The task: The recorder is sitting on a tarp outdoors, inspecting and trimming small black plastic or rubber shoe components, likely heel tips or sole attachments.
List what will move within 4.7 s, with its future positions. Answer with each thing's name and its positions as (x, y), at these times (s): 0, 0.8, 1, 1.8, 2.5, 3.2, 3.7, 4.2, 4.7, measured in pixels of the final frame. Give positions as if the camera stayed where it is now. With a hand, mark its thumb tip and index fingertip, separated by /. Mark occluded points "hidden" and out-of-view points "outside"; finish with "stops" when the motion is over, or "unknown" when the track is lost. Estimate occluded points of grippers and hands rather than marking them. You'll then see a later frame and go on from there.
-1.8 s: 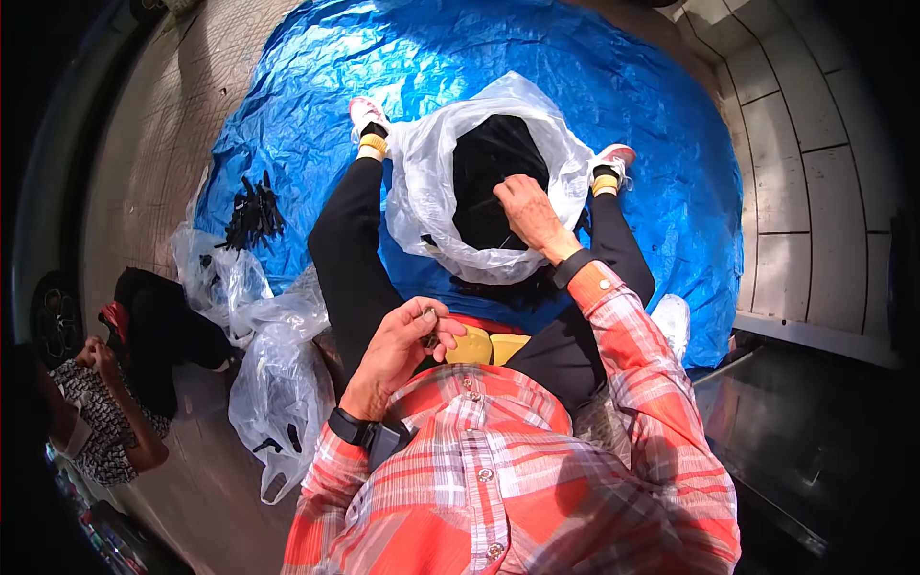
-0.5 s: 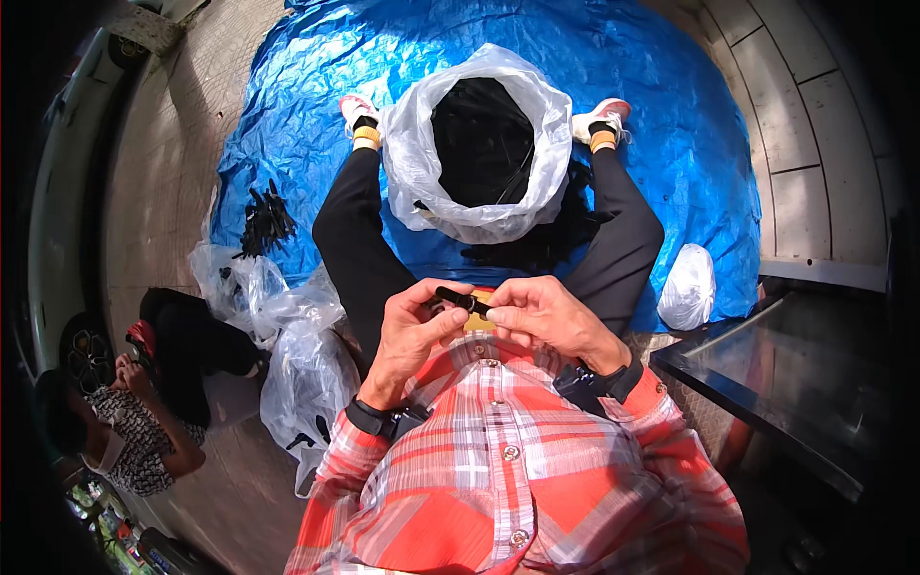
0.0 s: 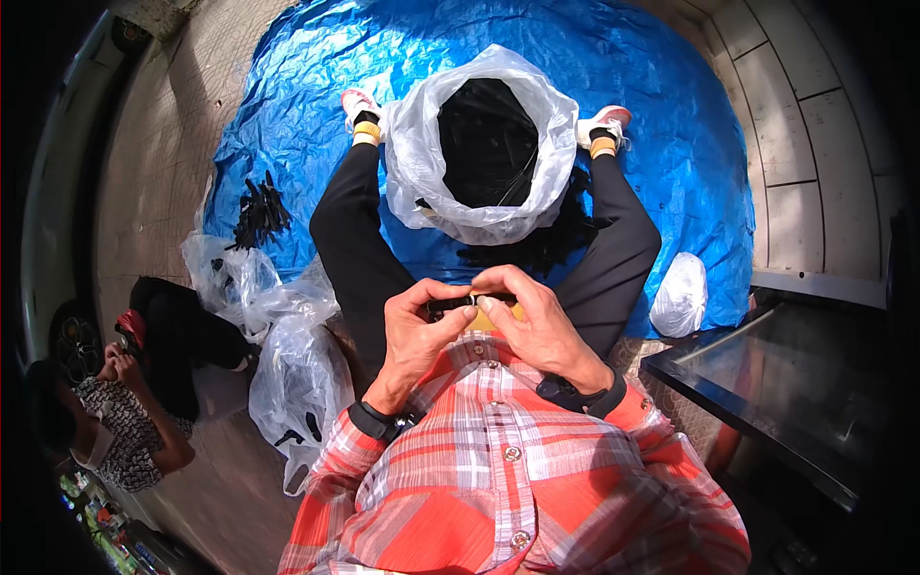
black strap piece: (463, 300) (490, 276) (493, 274) (506, 278) (500, 286) (502, 290) (501, 294) (491, 301) (495, 309)
left hand: (475, 310)/(470, 291) (483, 295)/(476, 281) (477, 290)/(477, 280) (501, 290)/(491, 281) (482, 293)/(487, 287) (486, 301)/(486, 294) (485, 303)/(485, 297) (486, 299)/(487, 288) (490, 312)/(494, 295)
right hand: (484, 304)/(488, 292) (487, 270)/(492, 278) (493, 265)/(491, 283) (502, 273)/(504, 285) (501, 274)/(501, 291) (509, 276)/(505, 293) (508, 280)/(502, 294) (491, 308)/(500, 302) (497, 313)/(509, 302)

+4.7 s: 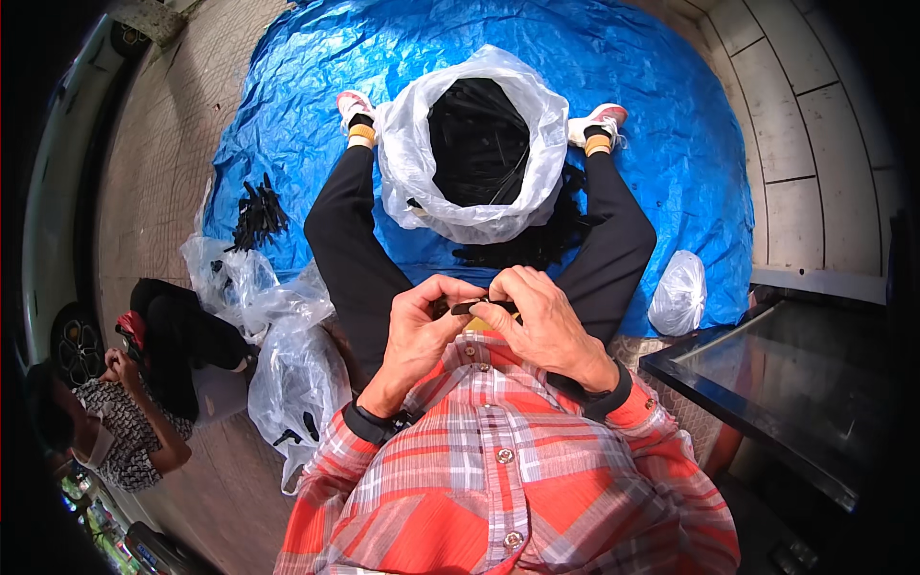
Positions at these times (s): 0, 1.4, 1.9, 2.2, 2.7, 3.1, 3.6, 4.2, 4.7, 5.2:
black strap piece: (480, 306) (453, 291) (464, 297) (463, 278) (478, 284) (559, 258) hidden hidden hidden hidden
black strap piece: hidden hidden hidden hidden hidden hidden hidden hidden (487, 170) (466, 268)
small metal ring: hidden hidden hidden hidden hidden hidden hidden (425, 270) (434, 232) (440, 262)
left hand: (475, 309)/(479, 291) (469, 303)/(468, 284) (481, 310)/(480, 277) (483, 307)/(471, 290) (473, 286)/(466, 293) (448, 284)/(458, 281) (427, 284)/(438, 281) (419, 271)/(422, 258) (427, 235)/(432, 217) (434, 266)/(437, 248)
right hand: (482, 310)/(495, 299) (482, 287)/(485, 275) (476, 292)/(477, 301) (470, 281)/(481, 287) (480, 290)/(489, 290) (557, 254)/(560, 248) (503, 135)/(507, 123) (491, 132)/(488, 117) (496, 173)/(487, 166) (477, 284)/(474, 270)

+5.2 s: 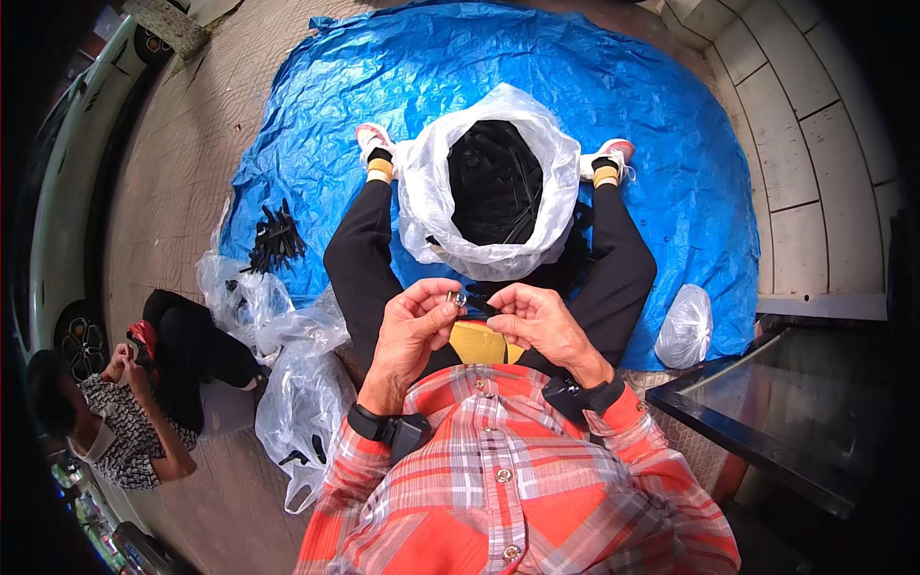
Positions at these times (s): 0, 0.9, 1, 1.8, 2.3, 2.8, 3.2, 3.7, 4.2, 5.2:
black strap piece: (482, 305) (463, 331) (462, 336) (486, 300) (492, 295) (493, 301) (495, 309) (494, 314) (485, 324) (485, 327)
small metal ring: (459, 299) (471, 333) (479, 340) hidden hidden hidden hidden hidden hidden hidden
left hand: (453, 303)/(455, 286) (463, 341)/(461, 319) (470, 348)/(466, 325) (483, 315)/(474, 304) (481, 314)/(472, 303) (474, 305)/(467, 312) (478, 316)/(476, 313) (478, 320)/(479, 316) (483, 323)/(485, 316) (483, 337)/(487, 309)
right hand: (492, 320)/(490, 307) (487, 342)/(487, 348) (488, 344)/(487, 353) (491, 289)/(491, 301) (492, 289)/(489, 303) (489, 292)/(487, 309) (498, 292)/(494, 317) (498, 298)/(494, 320) (485, 329)/(493, 325) (496, 326)/(503, 349)

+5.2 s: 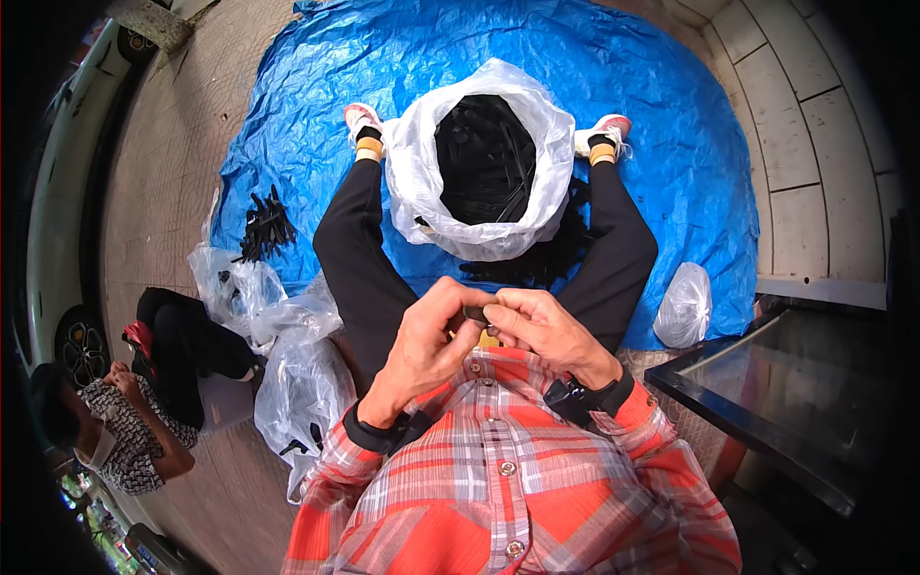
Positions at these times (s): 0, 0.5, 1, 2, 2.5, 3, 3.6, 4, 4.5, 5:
black strap piece: hidden hidden hidden hidden hidden hidden hidden (506, 230) (495, 283) (485, 307)
small metal ring: hidden hidden hidden hidden hidden hidden hidden (467, 272) (463, 283) (459, 300)
left hand: (474, 322)/(477, 293) (475, 323)/(473, 301) (478, 323)/(474, 304) (480, 312)/(479, 292) (485, 303)/(486, 290) (438, 301)/(453, 304) (440, 296)/(447, 291) (459, 270)/(468, 260) (455, 285)/(464, 268) (454, 304)/(462, 285)
right hand: (487, 310)/(496, 334) (485, 312)/(479, 319) (489, 300)/(486, 309) (483, 297)/(492, 307) (495, 307)/(502, 304) (565, 189)/(567, 176) (526, 167)/(533, 163) (526, 259)/(517, 226) (517, 309)/(507, 280) (509, 319)/(490, 303)

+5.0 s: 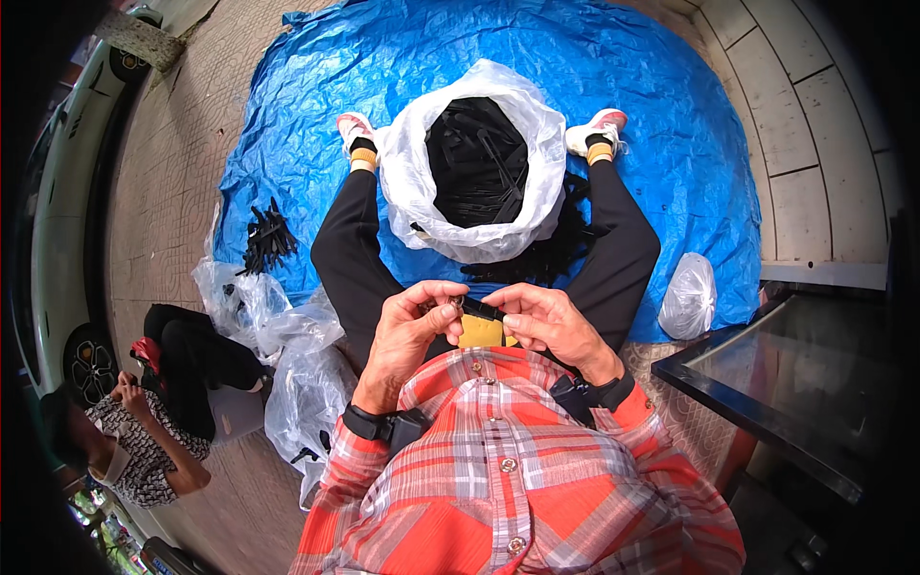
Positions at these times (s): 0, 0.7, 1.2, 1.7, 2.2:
black strap piece: (483, 309) (460, 326) (456, 324) (456, 308) (483, 286)
small metal ring: (457, 303) (470, 326) (476, 324) hidden hidden
left hand: (452, 308)/(459, 288) (466, 336)/(463, 312) (471, 338)/(467, 317) (469, 311)/(458, 299) (474, 306)/(462, 294)
right hand: (507, 320)/(488, 305) (489, 332)/(490, 335) (488, 330)/(489, 339) (449, 325)/(469, 304) (485, 277)/(481, 291)

